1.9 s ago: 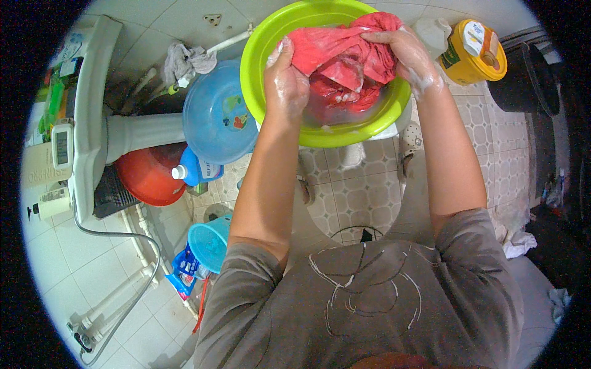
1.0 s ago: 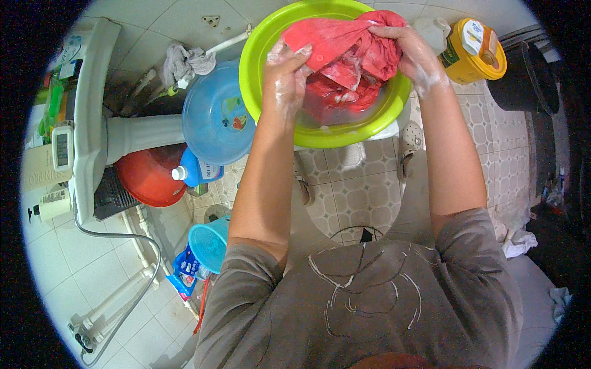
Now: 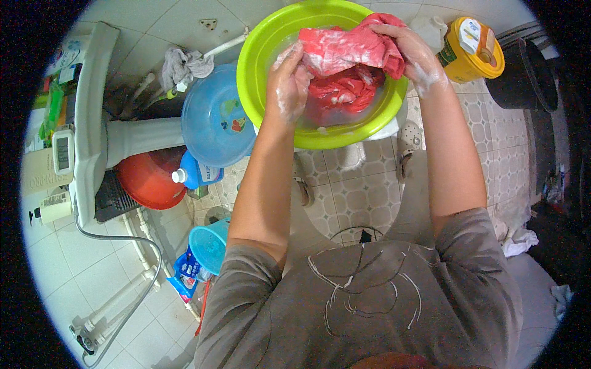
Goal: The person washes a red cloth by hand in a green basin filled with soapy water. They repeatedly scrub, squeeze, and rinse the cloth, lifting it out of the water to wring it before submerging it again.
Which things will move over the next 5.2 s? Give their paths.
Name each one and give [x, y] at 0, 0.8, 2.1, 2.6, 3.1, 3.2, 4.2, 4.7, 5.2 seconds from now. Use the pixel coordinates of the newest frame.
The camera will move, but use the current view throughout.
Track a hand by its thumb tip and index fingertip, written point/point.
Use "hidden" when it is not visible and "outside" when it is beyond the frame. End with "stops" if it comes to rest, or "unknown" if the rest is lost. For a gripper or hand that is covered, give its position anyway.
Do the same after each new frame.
red cloth: [349, 63] [345, 65] [340, 66] [337, 66] [326, 57] [350, 62] [347, 66] [323, 70] [341, 64]
left hand: [296, 44]/[311, 36] [304, 53]/[312, 31] [290, 47]/[307, 38] [315, 54]/[308, 43] [346, 63]/[336, 58] [323, 57]/[316, 56] [325, 68]/[314, 69] [357, 72]/[347, 75] [319, 66]/[310, 67]
right hand: [372, 27]/[364, 25] [361, 31]/[350, 33] [356, 38]/[344, 38] [350, 36]/[343, 36] [342, 56]/[330, 60] [329, 69]/[320, 71] [329, 68]/[321, 71] [348, 51]/[337, 55] [326, 63]/[319, 72]

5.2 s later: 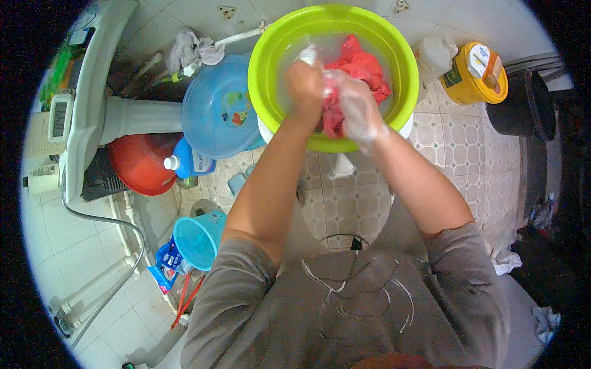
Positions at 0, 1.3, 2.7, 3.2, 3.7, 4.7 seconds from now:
red cloth: [357, 71] [361, 70] [337, 73] [363, 73] [335, 73] [349, 79]
left hand: [335, 69]/[325, 68] [304, 43]/[342, 46] [374, 80]/[365, 68] [347, 73]/[335, 72] [370, 84]/[357, 76] [317, 51]/[334, 51]
right hand: [344, 67]/[336, 75] [393, 43]/[385, 30] [380, 46]/[371, 48] [351, 73]/[337, 79] [363, 64]/[353, 68] [377, 44]/[365, 42]

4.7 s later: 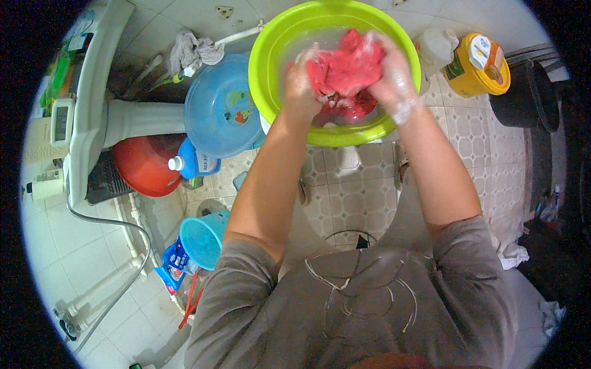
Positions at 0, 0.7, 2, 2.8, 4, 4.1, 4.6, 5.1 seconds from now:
red cloth: [346, 73] [341, 60] [388, 60] [379, 53] [352, 68] [359, 56] [331, 61] [364, 60]
left hand: [312, 47]/[330, 46] [292, 48]/[312, 35] [387, 113]/[394, 103] [366, 105]/[370, 96] [309, 45]/[323, 39] [336, 50]/[344, 41] [278, 45]/[307, 38] [344, 70]/[332, 64]
right hand: [372, 36]/[360, 35] [378, 31]/[365, 22] [411, 19]/[386, 5] [433, 26]/[416, 13] [375, 31]/[360, 34] [347, 52]/[336, 54] [373, 45]/[350, 40] [347, 64]/[338, 70]

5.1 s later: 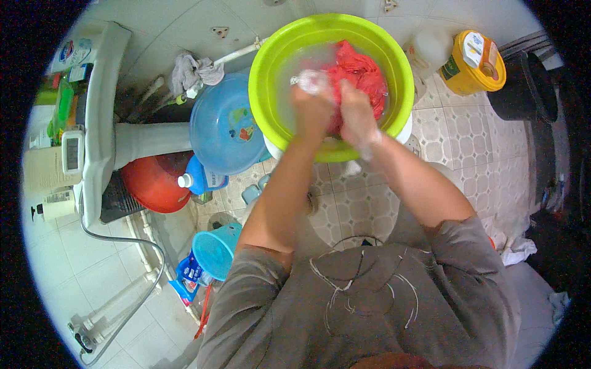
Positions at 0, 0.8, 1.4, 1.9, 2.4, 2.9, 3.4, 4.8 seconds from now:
red cloth: [356, 76] [345, 83] [328, 79] [352, 83] [329, 78] [348, 79] [326, 86] [345, 83]
left hand: [338, 87]/[327, 82] [304, 76]/[306, 78] [278, 71]/[307, 71] [341, 117]/[357, 102] [371, 90]/[366, 90] [327, 77]/[317, 79] [360, 88]/[348, 89] [316, 104]/[302, 84]
right hand: [341, 82]/[332, 87] [330, 87]/[319, 91] [364, 45]/[355, 40] [374, 46]/[368, 43] [363, 62]/[352, 65] [339, 81]/[329, 81] [348, 75]/[336, 79] [366, 59]/[375, 58]

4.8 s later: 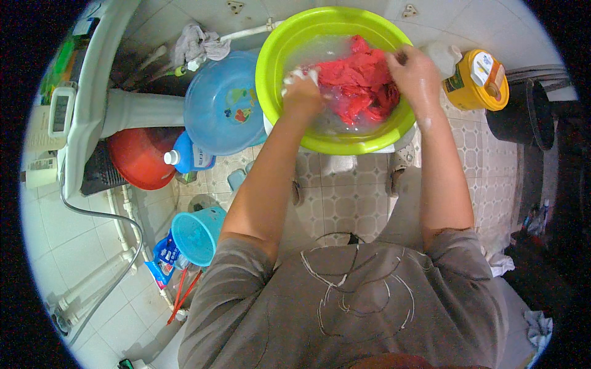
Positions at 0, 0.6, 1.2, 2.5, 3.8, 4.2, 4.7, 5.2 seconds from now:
red cloth: [356, 78] [365, 71] [346, 88] [363, 80] [355, 76] [361, 62] [363, 78] [354, 64]
left hand: [322, 94]/[311, 72] [323, 125]/[321, 123] [317, 80]/[314, 76] [323, 79]/[330, 73] [322, 102]/[326, 95] [357, 87]/[354, 77] [332, 74]/[332, 70] [355, 85]/[352, 79]
right hand: [385, 59]/[393, 59] [363, 103]/[357, 87] [359, 91]/[358, 82] [323, 84]/[316, 73] [357, 92]/[353, 75] [360, 73]/[347, 73] [344, 78]/[331, 78] [356, 71]/[347, 71]

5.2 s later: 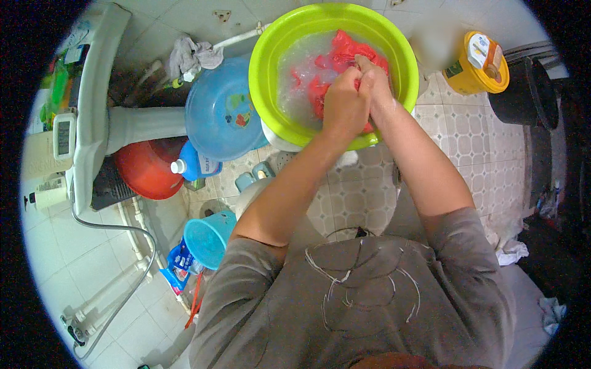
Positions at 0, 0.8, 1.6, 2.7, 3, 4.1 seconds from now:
red cloth: [344, 59] [345, 68] [343, 54] [343, 66] [351, 77] [348, 71]
left hand: [347, 80]/[343, 74] [315, 101]/[315, 94] [347, 77]/[341, 75] [313, 101]/[312, 96] [346, 80]/[347, 72] [319, 69]/[314, 69]
right hand: [346, 66]/[337, 67] [349, 77]/[346, 73] [342, 66]/[331, 68] [353, 83]/[346, 67] [356, 52]/[346, 53] [333, 69]/[322, 73]

